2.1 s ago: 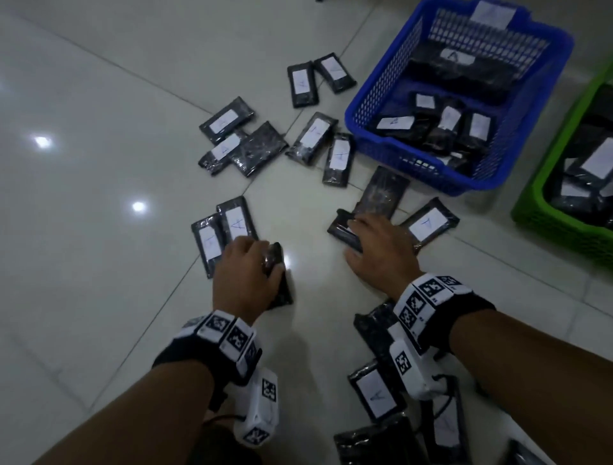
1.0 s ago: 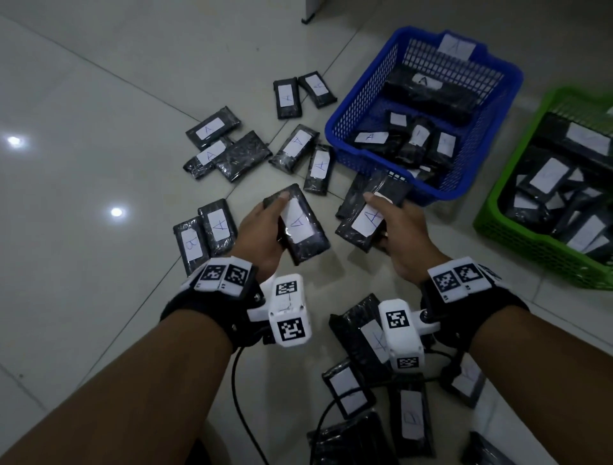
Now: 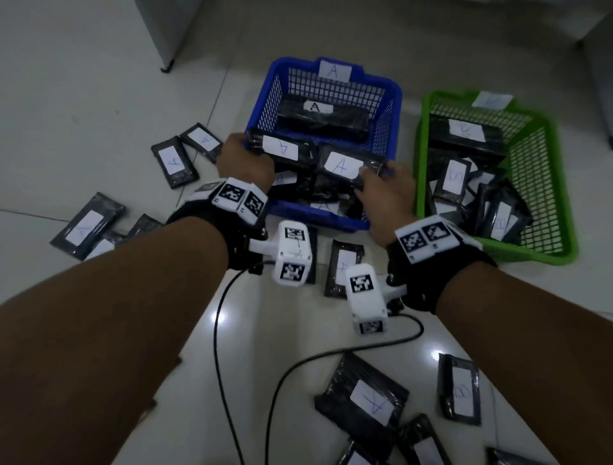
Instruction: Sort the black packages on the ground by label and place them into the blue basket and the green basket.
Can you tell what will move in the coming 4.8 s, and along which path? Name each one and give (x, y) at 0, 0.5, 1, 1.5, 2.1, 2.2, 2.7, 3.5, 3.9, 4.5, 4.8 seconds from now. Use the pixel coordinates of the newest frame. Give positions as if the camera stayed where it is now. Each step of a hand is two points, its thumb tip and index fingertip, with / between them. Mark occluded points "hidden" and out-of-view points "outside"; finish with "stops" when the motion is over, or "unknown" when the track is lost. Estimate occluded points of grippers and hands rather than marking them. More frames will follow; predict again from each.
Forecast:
black package labeled A: (312, 254) (312, 254) (299, 248) (296, 249) (271, 212) (268, 189) (291, 144) (296, 142) stops
black package labeled A: (344, 268) (344, 268) (348, 262) (369, 283) (375, 216) (367, 191) (345, 149) (335, 156) hidden hidden hidden
black package labeled A: (144, 226) (144, 226) (144, 226) (144, 226) (144, 226) (144, 226) (144, 226) (144, 226) (144, 226) (144, 226) (149, 240)
left hand: (257, 155)/(249, 142) (268, 230)/(257, 220) (319, 271)/(294, 258) (305, 277)/(287, 254) (274, 214)/(270, 209) (269, 191)/(264, 189) (286, 144)/(285, 140) (273, 151)/(275, 133) (199, 267)/(184, 237) (125, 299)/(108, 270) (154, 273)/(135, 237)
right hand: (362, 166)/(367, 164) (346, 181)/(356, 155) (322, 281)/(348, 253) (357, 296)/(369, 275) (357, 216)/(365, 201) (354, 195)/(359, 183) (346, 155)/(352, 138) (327, 166)/(325, 143) (252, 255)/(244, 220) (181, 259)/(181, 224) (178, 244)/(192, 242)

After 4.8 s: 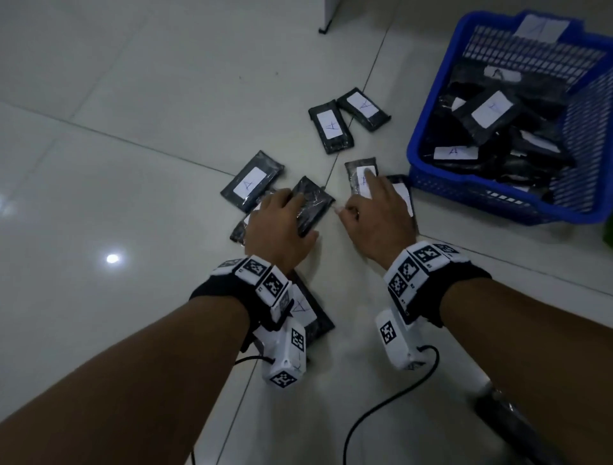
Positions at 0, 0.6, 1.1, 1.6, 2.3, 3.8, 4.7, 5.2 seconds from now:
black package labeled A: (308, 203) (340, 202) (410, 163) (479, 135) (471, 136) hidden (469, 141) (469, 141)
black package labeled A: (363, 179) (379, 249) (509, 221) (566, 132) (570, 165) stops
black package labeled B: outside outside outside outside outside outside (572, 266) (538, 208)
left hand: (316, 236)/(300, 198) (330, 187)/(334, 196) (404, 163)/(403, 158) (469, 128)/(482, 109) (517, 181)/(528, 157) outside (592, 275)/(585, 276) (563, 215)/(547, 223)
right hand: (340, 210)/(348, 211) (368, 264)/(394, 241) (508, 220)/(541, 204) (587, 142)/(609, 126) outside outside outside outside

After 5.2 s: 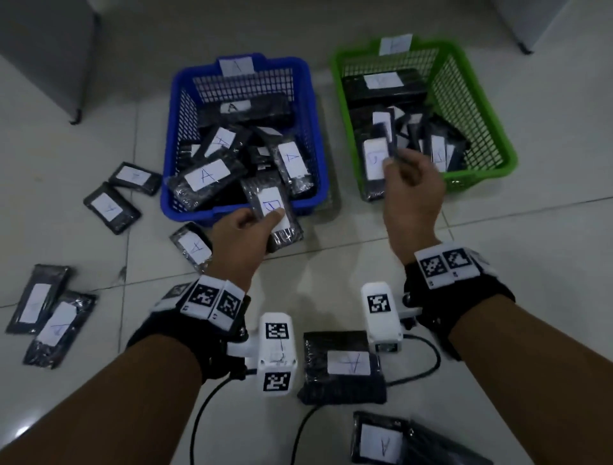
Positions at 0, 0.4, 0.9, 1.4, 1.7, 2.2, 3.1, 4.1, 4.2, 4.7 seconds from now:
black package labeled B: (272, 209) (374, 156) (400, 132) (396, 135) (396, 135) (396, 135) (396, 135) hidden hidden hidden
black package labeled B: (375, 159) (435, 128) (456, 144) stops
black package labeled B: (457, 328) (457, 328) (457, 328) (457, 328) (461, 337) (444, 336) (378, 169) (391, 103) stops
small black package labeled B: (576, 441) (576, 441) (576, 441) (567, 428) (562, 422) (541, 420) (498, 179) (398, 135) stops
left hand: (282, 209)/(278, 219) (383, 164)/(381, 163) (409, 143)/(401, 124) (474, 325)/(476, 296) (464, 354)/(468, 323) (439, 358)/(442, 324) (390, 168)/(378, 168) (400, 140)/(390, 117) (388, 170)/(378, 149) (342, 370)/(322, 324)
right hand: (390, 162)/(393, 153) (459, 138)/(456, 124) (515, 201)/(513, 178) (540, 316)/(556, 291) (531, 405)/(572, 398) (513, 423)/(554, 426) (469, 174)/(490, 169) (435, 154)/(440, 127) (428, 168)/(430, 141) (355, 337)/(345, 314)

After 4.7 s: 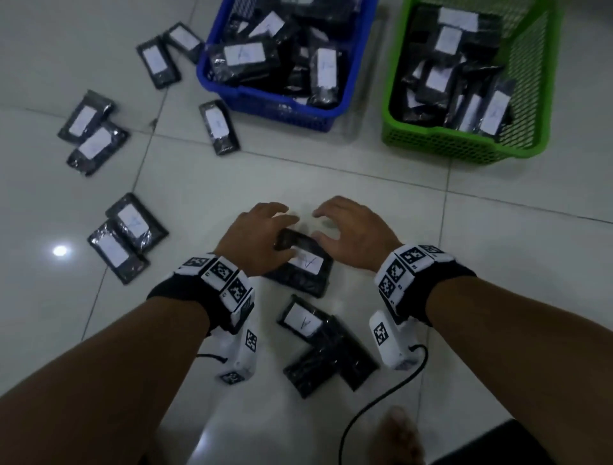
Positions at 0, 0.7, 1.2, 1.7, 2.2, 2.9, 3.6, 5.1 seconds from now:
large black package labeled A: (302, 262) (257, 249) (248, 203) (230, 75) (264, 1) outside stops
small black package labeled A: (304, 319) (299, 314) (315, 224) (321, 103) (341, 23) hidden hidden hidden
black package labeled B: (311, 371) (311, 371) (311, 371) (311, 371) (311, 371) (311, 371) (305, 368) (320, 178)
black package labeled B: (349, 354) (349, 354) (349, 354) (349, 354) (349, 354) (349, 354) (337, 348) (373, 255)
left hand: (295, 258)/(295, 222) (252, 259)/(231, 245) (235, 211)/(224, 203) (217, 78)/(206, 81) (248, 11)/outside (300, 160)/(311, 141) (309, 371)/(329, 325) (314, 190)/(318, 186)
right hand: (314, 238)/(316, 220) (294, 334)/(280, 288) (299, 223)/(306, 209) (322, 91)/(335, 71) (338, 15)/(356, 6) (339, 147)/(357, 128) (335, 357)/(353, 336) (385, 233)/(385, 226)

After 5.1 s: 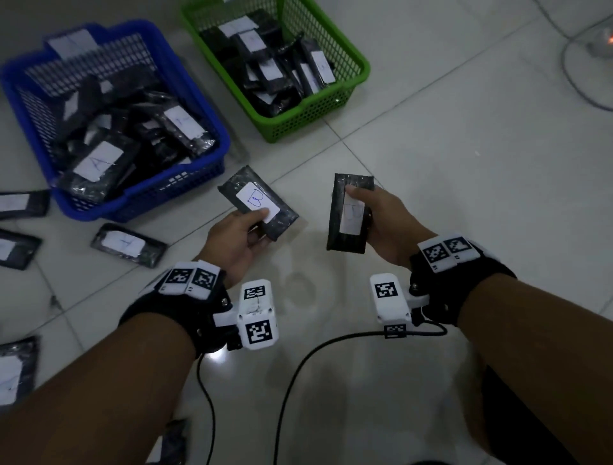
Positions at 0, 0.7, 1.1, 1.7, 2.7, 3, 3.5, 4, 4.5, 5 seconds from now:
black package labeled B: (258, 202) (232, 45) (228, 31) (219, 24) stops
black package labeled B: (351, 213) outside hidden hidden hidden hidden hidden hidden hidden hidden
black package labeled A: hidden hidden hidden hidden (139, 385) (157, 364) outside outside (37, 96) hidden
narrow black package labeled A: (128, 245) (128, 245) (128, 245) (128, 245) (124, 269) (116, 280) (16, 171) (74, 42) (118, 49) hidden
left hand: (267, 211)/(267, 206) (237, 39)/(223, 31) (235, 14)/(226, 16) (104, 227)/(80, 222) (137, 380)/(92, 385) (150, 353)/(112, 380) outside outside (55, 119)/(55, 128) outside
right hand: (347, 189)/(340, 187) (310, 9)/outside (300, 2)/outside (137, 145)/(113, 133) (151, 271)/(129, 267) (127, 287)/(125, 286) (26, 179)/(30, 179) (74, 43)/(77, 25) (123, 42)/(118, 27) outside

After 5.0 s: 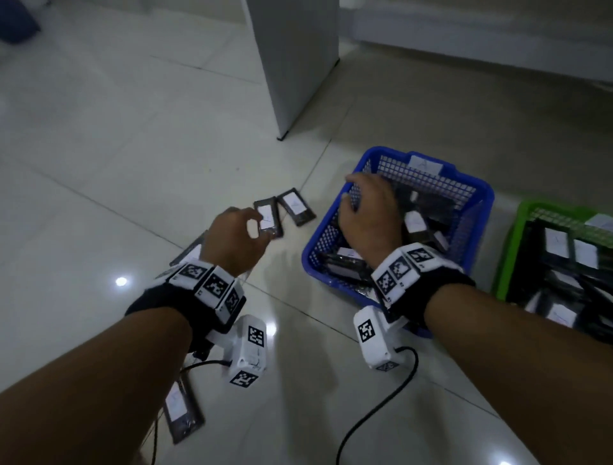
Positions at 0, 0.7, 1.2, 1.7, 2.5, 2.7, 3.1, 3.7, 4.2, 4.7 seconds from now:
black package labeled A: (190, 251) (195, 252) (195, 246) (263, 202) (342, 221) (342, 221) (342, 221) (342, 221) (342, 221) hidden
black package labeled A: (267, 218) (267, 215) (253, 224) (344, 180) (381, 193) (380, 194) (380, 194) (380, 194) (380, 194) hidden
black package labeled A: (194, 285) (194, 285) (194, 285) (194, 285) (194, 285) (194, 285) (206, 279) (204, 282) (234, 232) (350, 206)
black package labeled A: (296, 206) (296, 206) (296, 206) (296, 206) (296, 206) (296, 206) (287, 201) (262, 228) (276, 205) (410, 223)
left hand: (270, 231)/(261, 219) (191, 264)/(184, 253) (195, 259)/(184, 246) (262, 208)/(257, 200) (309, 228)/(304, 216) (258, 244)/(255, 234) (200, 281)/(194, 267) (205, 291)/(196, 279) (240, 241)/(231, 239) (352, 213)/(346, 200)
right hand: (348, 195)/(347, 180) (254, 235)/(263, 217) (240, 240)/(245, 231) (328, 196)/(341, 180) (370, 201)/(381, 183) (300, 199)/(303, 184) (269, 215)/(283, 201) (253, 242)/(261, 230) (263, 216)/(273, 206) (399, 227)/(416, 211)

